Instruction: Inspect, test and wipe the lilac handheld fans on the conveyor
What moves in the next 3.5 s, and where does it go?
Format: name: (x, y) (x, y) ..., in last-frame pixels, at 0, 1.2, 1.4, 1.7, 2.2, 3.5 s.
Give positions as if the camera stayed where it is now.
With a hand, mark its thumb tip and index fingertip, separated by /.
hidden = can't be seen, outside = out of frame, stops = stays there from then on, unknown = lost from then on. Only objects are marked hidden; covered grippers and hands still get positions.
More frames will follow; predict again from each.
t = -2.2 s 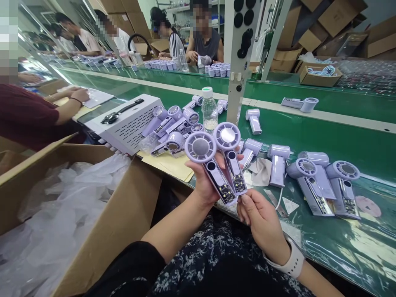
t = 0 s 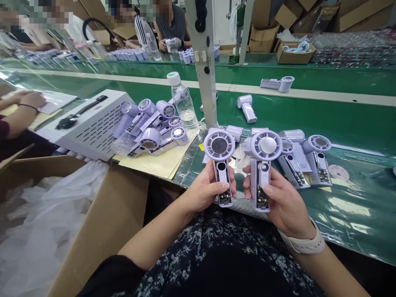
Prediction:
lilac handheld fan: (222, 167) (218, 167) (220, 168) (219, 178) (199, 179) (213, 198)
lilac handheld fan: (263, 169) (260, 171) (261, 171) (245, 174) (218, 177) (232, 206)
pale wiping cloth: (241, 161) (241, 161) (241, 161) (241, 157) (242, 150) (217, 156)
left hand: (233, 185)/(230, 165) (228, 177)/(226, 167) (229, 178)/(227, 169) (201, 166)/(225, 182) (181, 163)/(209, 184) (206, 169)/(222, 205)
right hand: (261, 181)/(250, 170) (258, 174)/(248, 174) (260, 175)/(251, 173) (245, 176)/(237, 157) (245, 146)/(240, 151) (206, 158)/(212, 170)

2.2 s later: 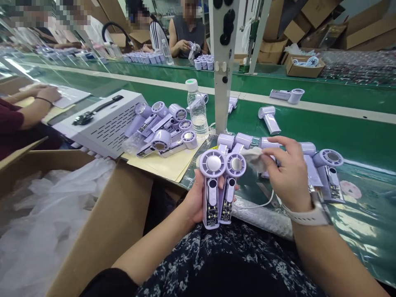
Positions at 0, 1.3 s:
lilac handheld fan: (212, 186) (224, 205)
lilac handheld fan: (231, 185) (244, 216)
pale wiping cloth: (254, 159) (232, 164)
left hand: (195, 168)/(220, 191) (218, 176)/(233, 214)
right hand: (257, 156)/(252, 160) (222, 166)/(225, 177)

